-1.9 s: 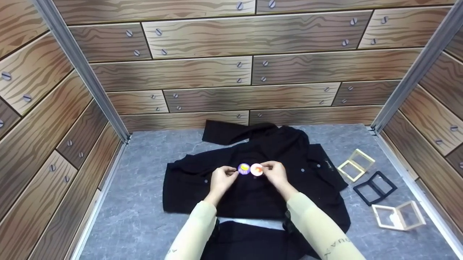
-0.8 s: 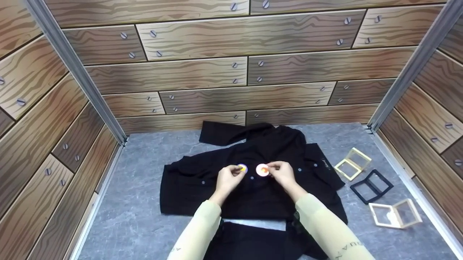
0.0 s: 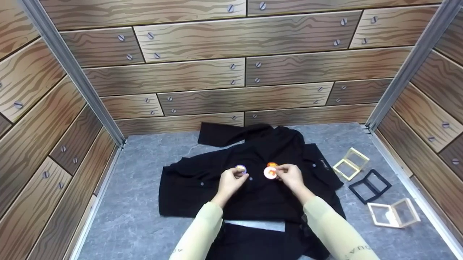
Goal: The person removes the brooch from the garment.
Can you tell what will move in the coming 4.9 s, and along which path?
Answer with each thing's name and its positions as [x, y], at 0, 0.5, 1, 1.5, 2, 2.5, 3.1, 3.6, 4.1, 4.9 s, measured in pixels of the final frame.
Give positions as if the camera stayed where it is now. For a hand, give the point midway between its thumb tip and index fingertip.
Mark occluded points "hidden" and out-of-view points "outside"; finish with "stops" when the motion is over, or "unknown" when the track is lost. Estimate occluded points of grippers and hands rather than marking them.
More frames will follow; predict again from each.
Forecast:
white round brooch with orange flower: [271, 173] [276, 174] [282, 174] [289, 174] [296, 175] [303, 174] [313, 172] [322, 174] [330, 175] [342, 173]
left hand: [252, 176] [254, 177] [258, 179] [262, 179] [265, 181] [268, 182] [273, 183] [275, 184] [279, 185] [285, 189]
right hand: [281, 173] [285, 174] [293, 175] [299, 175] [306, 175] [313, 175] [323, 174] [332, 175] [340, 178] [353, 177]

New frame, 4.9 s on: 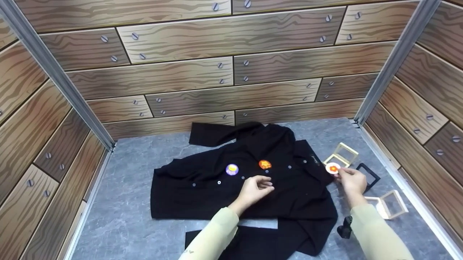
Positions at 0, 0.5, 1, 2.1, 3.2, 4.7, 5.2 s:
left hand: [277, 186] [278, 188] [285, 192] [281, 192] [276, 190] [264, 183] [260, 182]
right hand: [343, 172] [345, 170] [346, 170] [346, 170] [347, 167] [324, 167] [314, 169]

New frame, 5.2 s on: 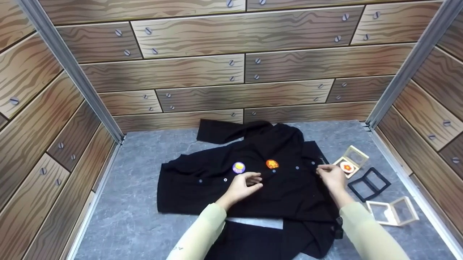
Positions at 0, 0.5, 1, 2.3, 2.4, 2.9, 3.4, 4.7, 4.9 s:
left hand: [267, 182] [262, 180] [257, 178] [244, 174] [243, 174] [241, 172] [238, 169] stops
right hand: [322, 171] [310, 170] [299, 169] [277, 172] [275, 173] [267, 172] [259, 170] [251, 172] [251, 171]

